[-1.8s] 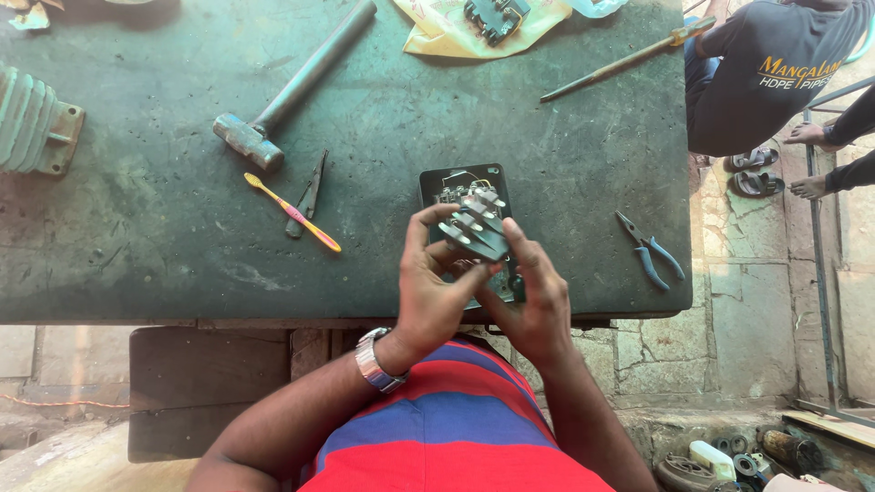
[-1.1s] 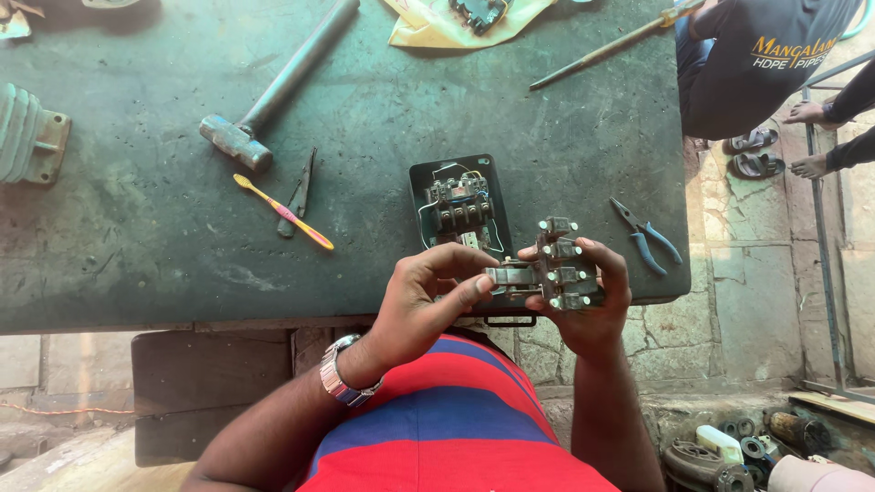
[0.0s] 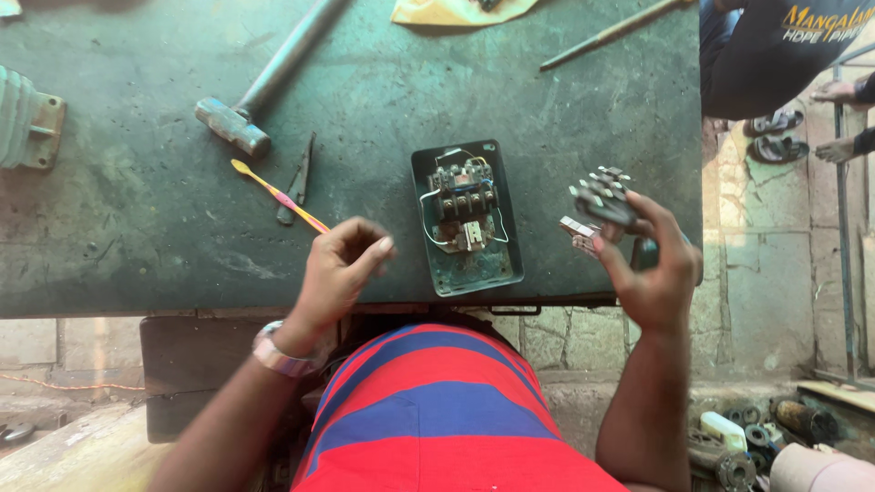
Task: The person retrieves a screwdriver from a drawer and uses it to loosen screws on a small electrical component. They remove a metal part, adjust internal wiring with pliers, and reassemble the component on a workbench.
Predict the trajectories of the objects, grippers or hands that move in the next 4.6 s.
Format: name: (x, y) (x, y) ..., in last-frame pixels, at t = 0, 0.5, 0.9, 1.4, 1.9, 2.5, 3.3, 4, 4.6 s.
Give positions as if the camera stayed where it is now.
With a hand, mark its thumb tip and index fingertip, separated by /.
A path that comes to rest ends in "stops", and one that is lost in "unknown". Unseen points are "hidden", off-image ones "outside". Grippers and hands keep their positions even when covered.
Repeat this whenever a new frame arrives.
black electrical starter box with contactor and wires: (466, 217) (466, 217) (466, 217) (478, 228) (454, 234) (456, 236) (456, 233) (451, 238) (451, 238)
small metal contact block with terminals: (599, 212) (564, 202) stops
green-handled screwdriver: hidden (626, 249) (574, 295) (579, 270) (562, 280) (512, 213) (482, 187) (471, 183) (475, 185)
blue-handled needle-nose pliers: (647, 246) (647, 246) (647, 246) (647, 246) (647, 246) (647, 246) (647, 246) (647, 246) (649, 218)
left hand: (392, 244)/(391, 249) (275, 377)/(268, 382) (346, 375)/(324, 381) (408, 202)/(398, 174) (397, 225)/(394, 213) (393, 212)/(408, 191) (395, 211)/(408, 189) (477, 212)/(471, 164) (513, 167)/(484, 187)
right hand: (601, 234)/(625, 196) (557, 215)/(589, 167) (502, 296)/(496, 272) (551, 291)/(517, 282) (543, 268)/(528, 253) (585, 191)/(571, 198) (515, 173)/(507, 153) (489, 158)/(454, 125) (638, 229)/(679, 191)

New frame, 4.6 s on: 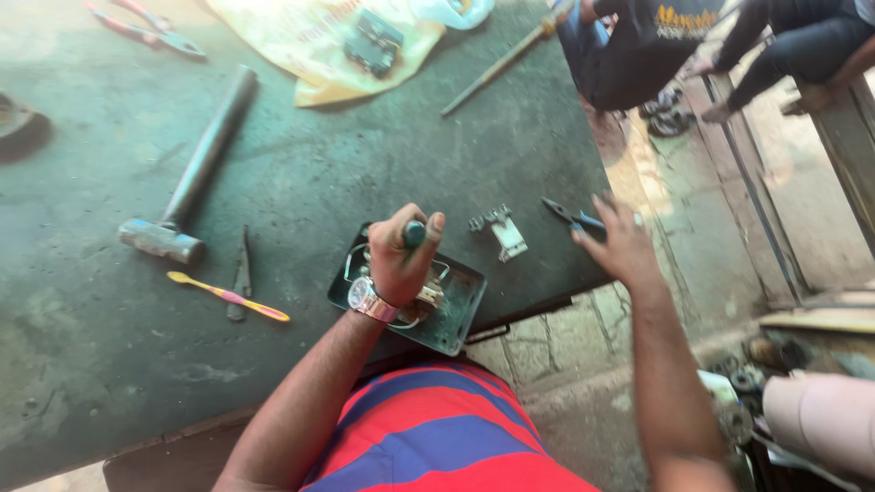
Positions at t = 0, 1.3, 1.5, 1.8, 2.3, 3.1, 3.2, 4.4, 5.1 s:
blue-handled needle-nose pliers: (576, 221) (442, 221) (470, 206) (448, 222) (518, 199) (450, 230) (436, 234) (470, 172) (414, 195)
left hand: (441, 215)/(422, 238) (432, 218)/(417, 237) (436, 221)/(423, 235) (437, 227)/(430, 228) (434, 218)/(421, 236) (434, 228)/(420, 241) (432, 233)/(418, 244) (443, 230)/(424, 242) (433, 249)/(425, 225)
right hand: (571, 232)/(593, 191) (464, 243)/(428, 198) (477, 216)/(455, 169) (473, 232)/(444, 185) (495, 198)/(487, 146) (467, 237)/(435, 195) (474, 233)/(437, 198) (466, 204)/(467, 147) (429, 206)/(406, 187)

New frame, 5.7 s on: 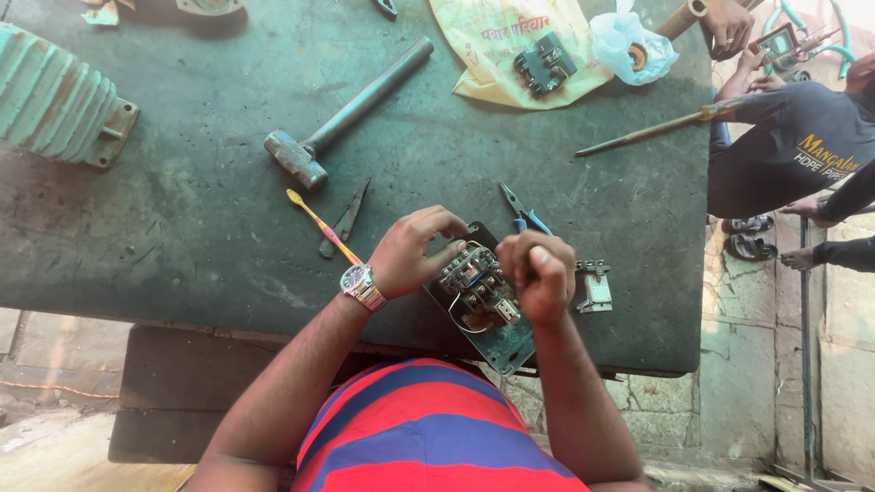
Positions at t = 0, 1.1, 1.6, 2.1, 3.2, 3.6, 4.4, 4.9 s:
left hand: (464, 247)/(463, 234) (476, 284)/(456, 227) (474, 278)/(456, 226) (473, 277)/(456, 227) (467, 274)/(451, 226) (467, 275)/(451, 227) (473, 275)/(457, 224) (475, 275)/(459, 226)
right hand: (542, 244)/(528, 271) (546, 270)/(551, 242) (547, 267)/(545, 237) (547, 269)/(545, 244) (519, 273)/(526, 243) (513, 271)/(520, 238) (526, 268)/(546, 235) (539, 275)/(551, 252)

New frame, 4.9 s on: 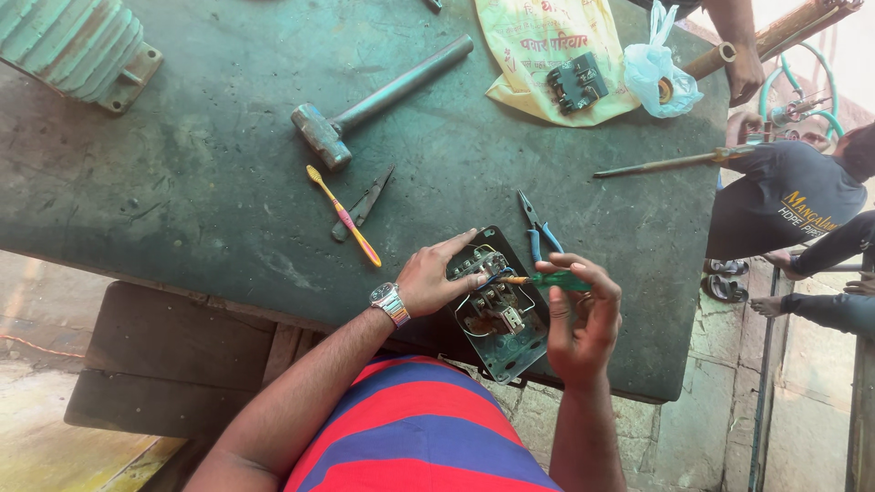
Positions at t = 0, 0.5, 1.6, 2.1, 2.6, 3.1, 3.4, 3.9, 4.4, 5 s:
blue-handled needle-nose pliers: (536, 228) (536, 228) (536, 228) (536, 228) (535, 230) (664, 241) (579, 277) (606, 270) (659, 287) (874, 342)
left hand: (485, 281)/(474, 229) (486, 282)/(476, 231) (490, 288)/(481, 226) (595, 285)/(570, 282) (585, 279)/(561, 283) (586, 278)/(557, 282) (584, 289)/(575, 286) (579, 279)/(555, 279) stops
right hand: (556, 289)/(574, 268) (552, 283)/(572, 261) (548, 284)/(570, 249) (614, 288)/(602, 239) (526, 232)/(536, 212) (637, 267)/(660, 225) (602, 292)/(590, 245) (638, 288)/(613, 246) (677, 288)/(679, 257) (804, 322)/(819, 296)

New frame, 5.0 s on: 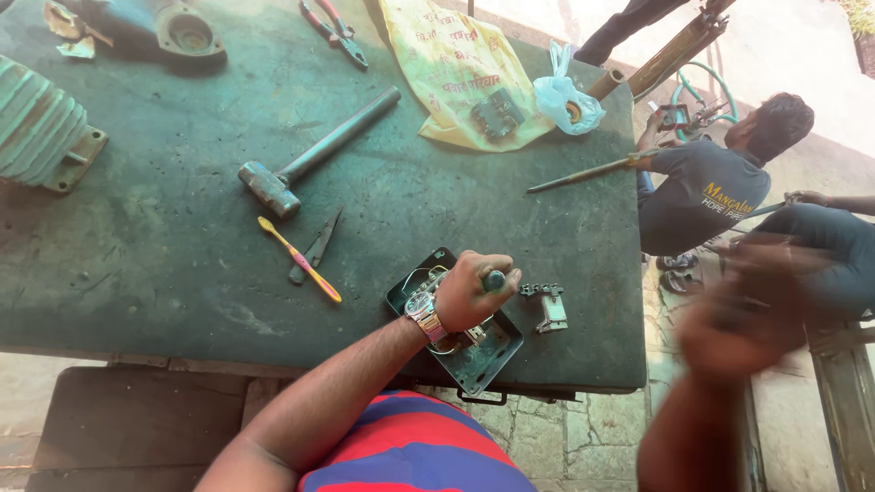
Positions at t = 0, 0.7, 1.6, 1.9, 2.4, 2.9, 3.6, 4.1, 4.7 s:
blue-handled needle-nose pliers: (745, 280) (661, 277) (836, 336) (642, 276) (583, 247) (478, 249) stops
left hand: (519, 276)/(501, 285) (518, 279)/(497, 290) (521, 278)/(498, 289) (520, 279)/(504, 283) (518, 281)/(492, 291) (505, 292)/(485, 296) (552, 317)/(550, 282) (519, 296)/(514, 289) (466, 266)/(474, 237)
right hand: (695, 276)/(697, 251) (617, 283)/(603, 256) (779, 275)/(772, 261) (644, 283)/(645, 248) (578, 262)/(584, 219) (521, 258)/(507, 239) (535, 289)/(508, 269) (529, 302)/(526, 300) (504, 284)/(487, 282)

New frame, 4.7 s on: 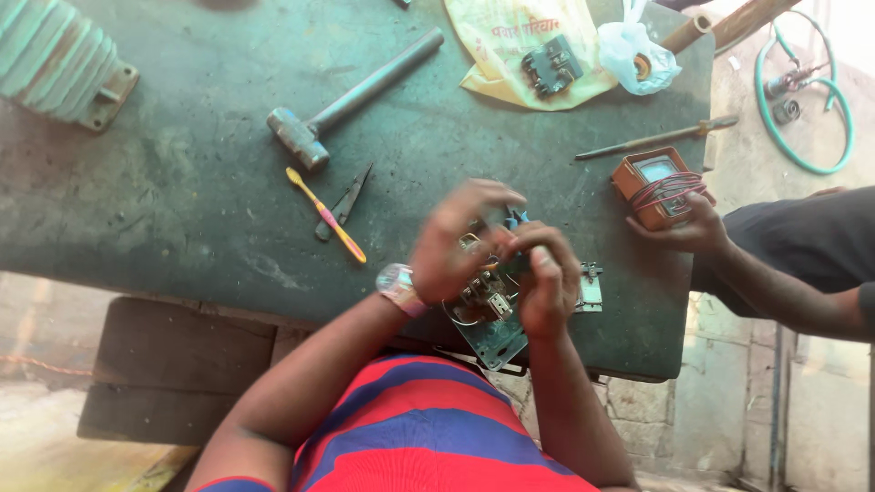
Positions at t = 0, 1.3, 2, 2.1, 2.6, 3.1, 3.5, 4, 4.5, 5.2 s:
black electrical starter box with contactor and wires: (484, 294) (477, 290) (482, 294) (480, 293) (475, 292) (460, 288) (465, 271) (470, 274) (477, 292) (478, 292)
left hand: (498, 237)/(510, 205) (428, 254)/(436, 241) (424, 248)/(431, 236) (424, 248)/(431, 236) (419, 248)/(426, 235) (409, 244)/(419, 232) (435, 254)/(428, 229) (447, 266)/(427, 228) (449, 272)/(428, 237) (452, 278)/(432, 240)
right hand: (538, 258)/(519, 254) (542, 245)/(526, 253) (514, 265)/(528, 250) (522, 268)/(533, 253) (513, 273)/(522, 249) (507, 274)/(516, 247) (503, 271)/(512, 247) (512, 259)/(510, 234) (526, 264)/(529, 236) (518, 282)/(537, 256)

